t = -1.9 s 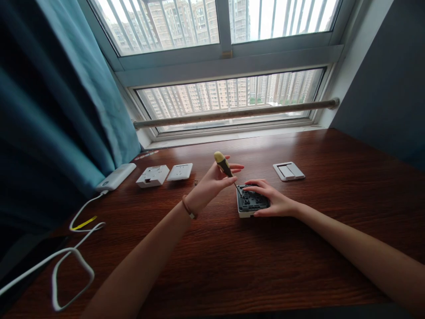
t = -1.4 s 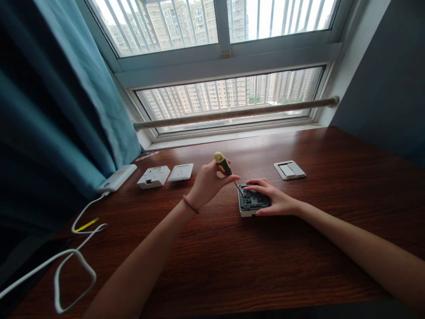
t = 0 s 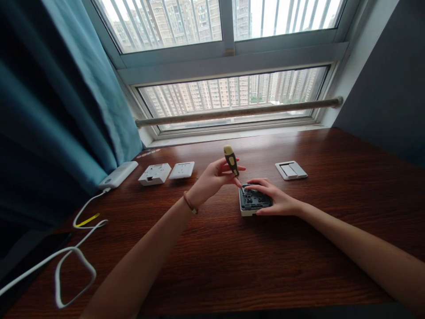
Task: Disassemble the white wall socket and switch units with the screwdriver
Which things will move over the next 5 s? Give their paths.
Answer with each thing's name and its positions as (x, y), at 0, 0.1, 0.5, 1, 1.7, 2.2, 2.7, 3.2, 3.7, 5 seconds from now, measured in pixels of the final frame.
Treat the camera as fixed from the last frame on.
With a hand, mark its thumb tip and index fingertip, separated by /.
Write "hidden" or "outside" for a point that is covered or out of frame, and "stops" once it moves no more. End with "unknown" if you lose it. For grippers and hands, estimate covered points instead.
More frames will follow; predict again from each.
yellow and black screwdriver: (233, 166) (234, 166) (227, 168) (234, 174) (235, 167) (231, 164) (227, 164) (260, 192) (272, 175) (270, 175)
left hand: (242, 176)/(242, 163) (242, 176)/(240, 166) (243, 174)/(238, 160) (250, 180)/(242, 172) (247, 175)/(239, 168) (243, 175)/(239, 164) (242, 168)/(234, 176) (252, 192)/(257, 182) (246, 196)/(244, 194) (245, 193)/(242, 192)
right hand: (258, 217)/(246, 189) (258, 216)/(246, 189) (258, 216)/(246, 189) (258, 215)/(246, 188) (258, 216)/(246, 188) (258, 216)/(246, 188) (258, 215)/(247, 188) (261, 197)/(254, 191) (269, 180)/(267, 179) (264, 183)/(264, 179)

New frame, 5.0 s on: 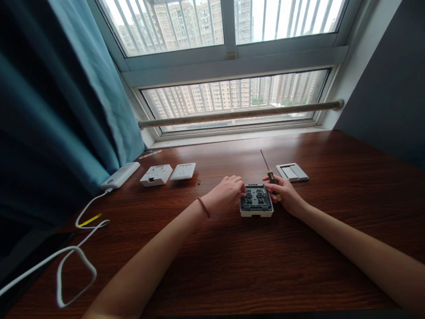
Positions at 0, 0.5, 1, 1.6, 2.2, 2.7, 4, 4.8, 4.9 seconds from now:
yellow and black screwdriver: (271, 177) (271, 177) (270, 177) (270, 177) (272, 178) (264, 200) (249, 164) (253, 168) (255, 168)
small metal screw: hidden hidden (230, 178) hidden hidden (201, 182) stops
left hand: (246, 194)/(243, 194) (245, 191)/(243, 193) (229, 174)/(228, 175) (203, 175)/(203, 179) (205, 174)/(204, 178) (254, 198)/(267, 191) (262, 172)/(255, 169) (266, 178)/(254, 173) (267, 179)/(255, 174)
right hand: (265, 185)/(265, 181) (265, 185)/(265, 181) (265, 185)/(265, 182) (265, 185)/(264, 182) (271, 177)/(266, 180) (264, 193)/(259, 184) (269, 217)/(262, 177) stops

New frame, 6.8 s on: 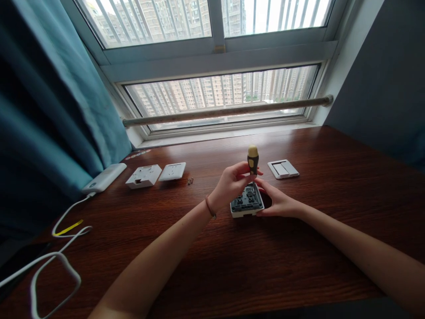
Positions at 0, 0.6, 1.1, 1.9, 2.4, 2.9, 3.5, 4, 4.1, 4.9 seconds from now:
yellow and black screwdriver: (253, 166) (244, 166) (243, 164) (241, 163) (250, 169) (246, 164) (243, 165) (249, 163) (254, 164) (251, 164)
left hand: (259, 176)/(260, 171) (260, 177)/(257, 164) (252, 175)/(251, 166) (251, 172)/(251, 161) (262, 178)/(247, 173) (256, 173)/(250, 169) (256, 174)/(245, 170) (259, 176)/(254, 169) (262, 177)/(259, 170) (261, 173)/(255, 169)

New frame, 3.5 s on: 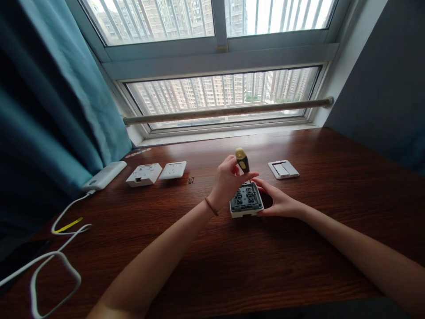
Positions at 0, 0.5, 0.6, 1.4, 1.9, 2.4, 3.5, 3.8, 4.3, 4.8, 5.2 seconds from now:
yellow and black screwdriver: (244, 165) (250, 162) (256, 163) (252, 163) (246, 163) (248, 167) (244, 164) (244, 166) (249, 165) (245, 165) (249, 165)
left hand: (257, 174)/(246, 170) (260, 176)/(255, 168) (264, 177)/(261, 170) (263, 173)/(256, 168) (256, 176)/(251, 168) (255, 180)/(258, 168) (257, 177)/(253, 170) (256, 181)/(257, 172) (260, 173)/(255, 169) (258, 176)/(252, 170) (260, 175)/(256, 163)

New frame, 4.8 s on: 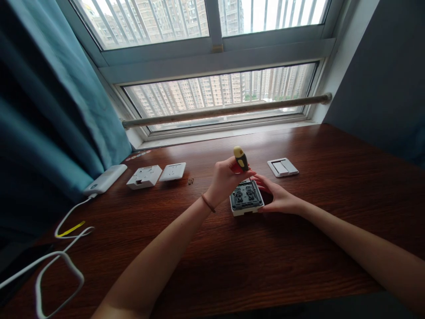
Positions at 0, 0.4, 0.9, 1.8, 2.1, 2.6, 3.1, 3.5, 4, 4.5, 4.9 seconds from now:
yellow and black screwdriver: (243, 164) (247, 164) (245, 162) (243, 163) (243, 163) (241, 161) (252, 162) (254, 153) (269, 152) (266, 157) (263, 161)
left hand: (255, 175)/(250, 169) (257, 173)/(254, 162) (256, 173)/(251, 167) (256, 171)/(249, 164) (254, 174)/(249, 165) (251, 173)/(248, 157) (256, 170)/(257, 158) (247, 190)/(241, 165) (251, 208)/(239, 180) (251, 208)/(241, 182) unknown
right hand: (260, 213)/(252, 175) (260, 213)/(251, 176) (260, 213)/(252, 176) (260, 213)/(252, 176) (260, 213)/(252, 176) (260, 213)/(252, 176) (252, 182)/(251, 159) (256, 164)/(253, 154) (263, 160)/(263, 160) (260, 169)/(259, 166) (260, 171)/(258, 141)

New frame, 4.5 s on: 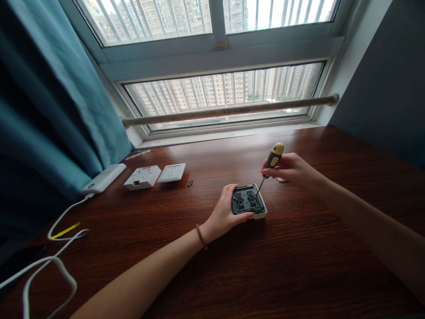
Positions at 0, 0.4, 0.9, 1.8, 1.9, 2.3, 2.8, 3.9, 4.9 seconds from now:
right hand: (263, 175)/(263, 171) (263, 177)/(262, 145) (274, 162)/(269, 142) (275, 164)/(267, 149) (274, 162)/(269, 149) (277, 160)/(266, 145) (275, 160)/(274, 148) (278, 158)/(274, 141) (277, 155)/(271, 148)

